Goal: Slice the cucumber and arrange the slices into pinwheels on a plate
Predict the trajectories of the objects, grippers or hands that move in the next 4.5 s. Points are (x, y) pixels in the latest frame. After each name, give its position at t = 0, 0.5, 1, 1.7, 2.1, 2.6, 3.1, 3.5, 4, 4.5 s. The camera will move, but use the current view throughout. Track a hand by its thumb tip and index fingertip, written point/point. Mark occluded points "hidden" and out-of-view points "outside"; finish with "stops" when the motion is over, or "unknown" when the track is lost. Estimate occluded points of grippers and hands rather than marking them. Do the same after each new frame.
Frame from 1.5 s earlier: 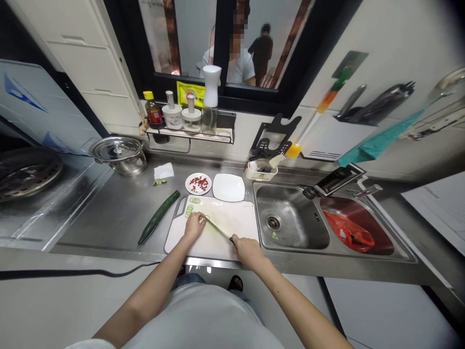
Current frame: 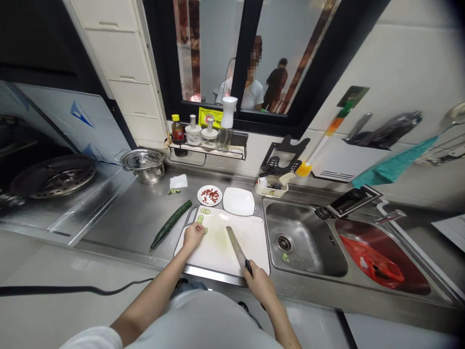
kitchen knife with black handle: (238, 250) (237, 248) (236, 247) (237, 247) (236, 247) (236, 248) (231, 253) (230, 252) stops
cucumber slice: (207, 211) (207, 211) (207, 211) (210, 213) (216, 218) (220, 231) stops
left hand: (204, 229)/(203, 231) (195, 226)/(195, 224) (205, 214)/(207, 209) (206, 214)/(207, 213) (214, 219)/(213, 217) (215, 230)/(217, 229) (213, 228)/(215, 226) stops
right hand: (246, 267)/(245, 264) (245, 265)/(244, 265) (244, 266)/(243, 266) (244, 266)/(244, 267) (244, 266)/(244, 267) (244, 267)/(244, 268) (240, 272)/(241, 273) (239, 273)/(239, 272) (238, 272)/(238, 271) (238, 270)/(237, 269)

